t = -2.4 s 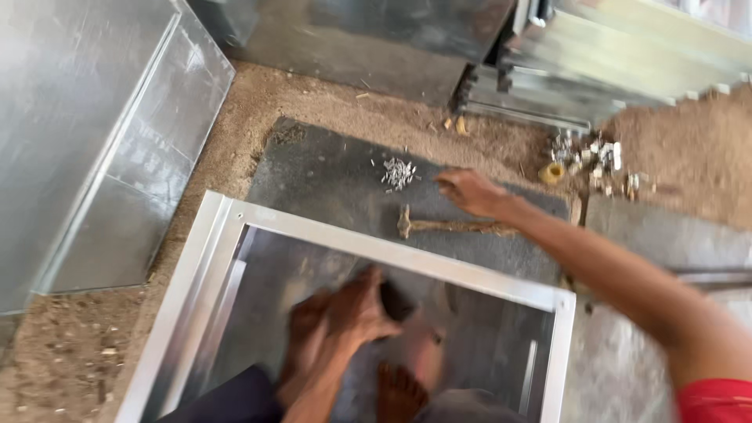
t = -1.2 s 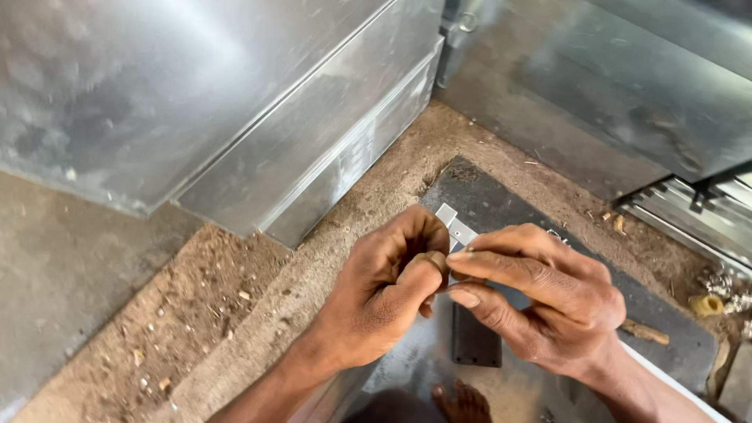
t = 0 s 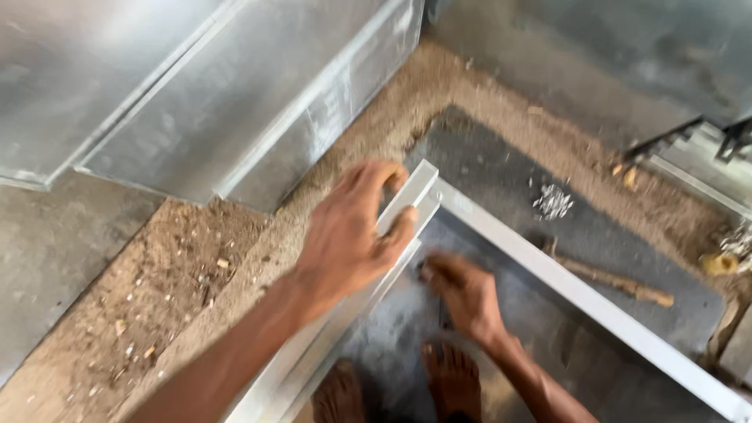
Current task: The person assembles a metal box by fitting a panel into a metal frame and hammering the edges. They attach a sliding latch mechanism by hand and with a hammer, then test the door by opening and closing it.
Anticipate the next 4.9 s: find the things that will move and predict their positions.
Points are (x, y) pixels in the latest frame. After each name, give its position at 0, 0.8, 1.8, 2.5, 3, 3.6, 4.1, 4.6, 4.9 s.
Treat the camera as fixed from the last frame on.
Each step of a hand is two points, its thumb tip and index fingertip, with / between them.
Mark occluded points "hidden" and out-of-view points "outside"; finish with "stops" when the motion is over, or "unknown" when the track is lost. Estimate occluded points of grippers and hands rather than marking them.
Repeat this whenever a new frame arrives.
large sheet-metal box: (470, 335) (459, 324) (458, 334) stops
wooden-handled hammer: (602, 275) (602, 275) (602, 275) (602, 275) (602, 275) (544, 245) outside (543, 227) (535, 229)
dark steel block with holes: (456, 311) (456, 311) (455, 272) (415, 242) (418, 237) (429, 251) (428, 254) stops
left hand: (413, 217)/(401, 186) (400, 252)/(426, 191) (413, 246)/(435, 195) (425, 313)/(421, 294) (390, 240)/(401, 222) (406, 240)/(415, 228) (406, 227)/(418, 224) (409, 234)/(419, 226) (411, 238)/(419, 226)
right hand: (433, 273)/(427, 258) (404, 223)/(397, 214) (444, 293)/(450, 258) (422, 238)/(405, 220) (527, 269)/(542, 268) (591, 301)/(582, 302) (658, 275)/(638, 278) (605, 256)/(612, 292) (606, 267)/(609, 296)

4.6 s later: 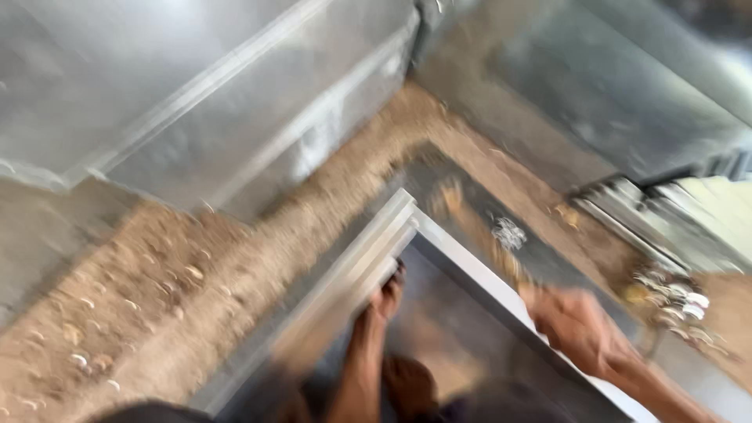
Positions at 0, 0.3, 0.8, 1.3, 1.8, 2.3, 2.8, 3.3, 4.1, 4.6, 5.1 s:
wooden-handled hammer: (499, 256) (493, 258) (704, 344) (320, 262) (207, 377) (192, 394) outside stops
dark steel block with holes: (396, 270) (393, 275) (395, 269) (379, 316) (355, 342) (339, 349) (322, 357) (310, 388) outside stops
left hand: (382, 255)/(391, 248) (383, 259)/(391, 248) (374, 261)/(379, 244) (375, 312)/(353, 302) outside outside outside outside outside outside outside
right hand: (546, 283)/(552, 313) (547, 292)/(549, 317) (594, 329)/(565, 330) (414, 260)/(432, 234) (283, 321)/(276, 315) (281, 299)/(260, 299) (338, 325)/(315, 300) (366, 366)/(319, 330) outside outside outside

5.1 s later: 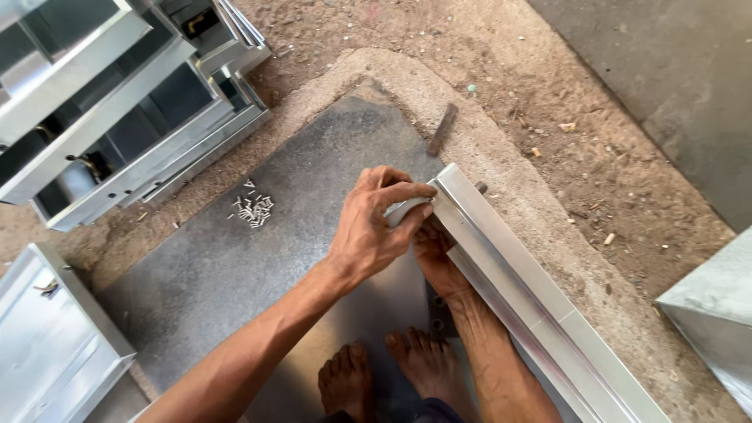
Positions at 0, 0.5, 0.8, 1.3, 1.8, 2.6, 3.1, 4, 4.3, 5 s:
wooden-handled hammer: (482, 189) (482, 189) (482, 189) (482, 189) (482, 189) (554, 224) outside (705, 206) (688, 200) (549, 198)
dark steel block with holes: (442, 315) (437, 303) (441, 328) (438, 250) (430, 232) (432, 228) (436, 227) (449, 222) (445, 226) (432, 237)
left hand: (429, 213)/(433, 194) (421, 205)/(437, 192) (412, 200)/(438, 186) (401, 206)/(431, 183) (441, 235)/(441, 215) (452, 193)/(459, 180) (456, 189)/(467, 181) (456, 175)/(476, 175) (453, 173)/(476, 174) (411, 204)/(437, 211)
right hand: (449, 214)/(439, 206) (430, 297)/(446, 260) (444, 315)/(444, 280) (452, 236)/(445, 240) (464, 252)/(455, 253) (572, 248)/(576, 254) (630, 320)/(599, 305) (634, 305)/(610, 315) (653, 308)/(629, 323) (579, 257)/(578, 273)

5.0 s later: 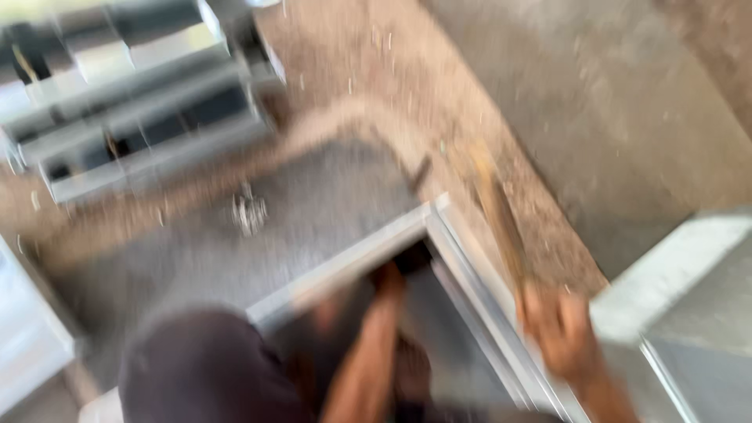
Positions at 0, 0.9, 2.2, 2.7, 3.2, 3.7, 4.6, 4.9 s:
wooden-handled hammer: (505, 235) (294, 233) (294, 233) (294, 233) (294, 233) (294, 233) (213, 298) (190, 358)
dark steel block with holes: (403, 263) (325, 322) (325, 322) (311, 333) (190, 398) (197, 411) (184, 400) (189, 399)
left hand: (388, 234)/(407, 243) outside outside outside/(76, 413) outside outside/(213, 413) (170, 408)/(160, 389) (178, 401)/(175, 391)
right hand: (517, 279)/(515, 293) (198, 229)/(203, 219) (177, 391)/(170, 395) (327, 342)/(296, 300) (188, 380)/(180, 385) (186, 410)/(175, 406) (281, 296)/(288, 290) (262, 341)/(282, 342)

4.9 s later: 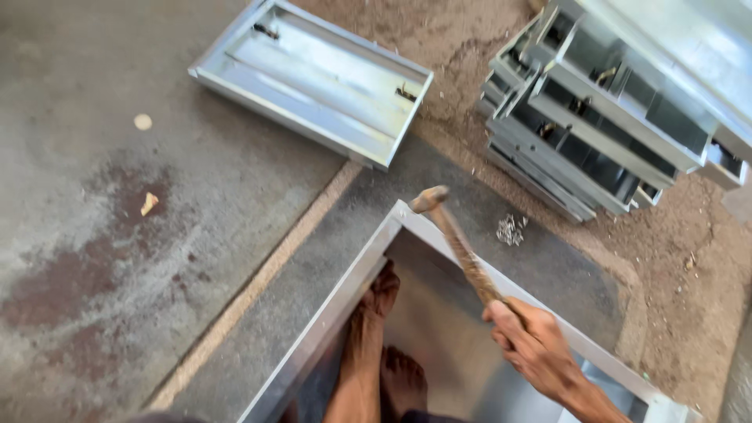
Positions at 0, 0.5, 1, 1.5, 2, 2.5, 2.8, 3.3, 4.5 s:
large sheet-metal box: (452, 358) (452, 358) (452, 358) (452, 358) (452, 358) (452, 358) (452, 358) (452, 358) (482, 364)
wooden-handled hammer: (468, 261) (693, 288) (471, 255) (572, 255) (635, 198) (526, 131) (497, 152) (400, 149) (66, 387)
dark steel block with holes: (385, 266) (385, 266) (385, 273) (390, 271) (393, 268) (393, 264) (388, 275) (412, 356) hidden
left hand: (364, 255)/(373, 250) (361, 253)/(374, 245) (358, 254)/(373, 243) (357, 252)/(377, 238) (357, 247)/(380, 230) (355, 263)/(382, 242) (346, 266)/(373, 244) (407, 362)/(400, 307) (404, 261)/(366, 247)
right hand: (507, 309)/(495, 323) (547, 309)/(538, 316) (499, 307)/(504, 308) (542, 317)/(531, 311) (528, 310)/(523, 308) (575, 181)/(560, 149) (536, 176)/(513, 156) (417, 149)/(422, 141) (512, 285)/(522, 308)

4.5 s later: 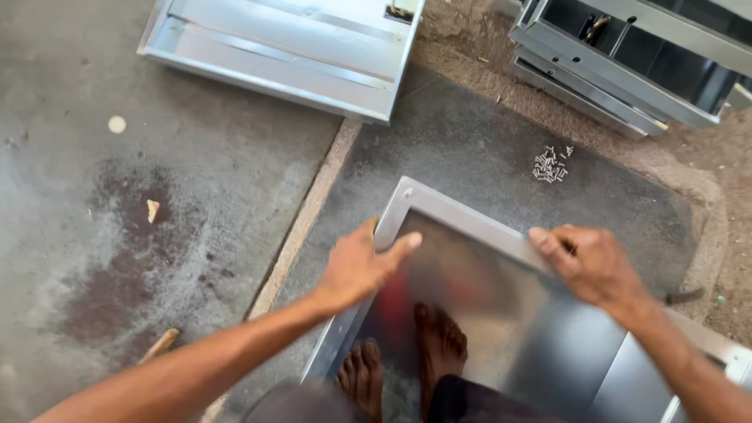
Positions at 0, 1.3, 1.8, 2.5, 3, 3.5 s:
large sheet-metal box: (505, 335) outside outside outside outside outside
small aluminium rivet: (408, 193) (349, 224) hidden hidden hidden hidden
left hand: (407, 241)/(368, 224) (374, 256)/(355, 258) (363, 252)/(356, 264) (405, 289)/(404, 288) (418, 289)/(418, 297) (325, 123)/(315, 100)
right hand: (538, 239)/(553, 258) outside outside outside outside (330, 397)/(344, 394)

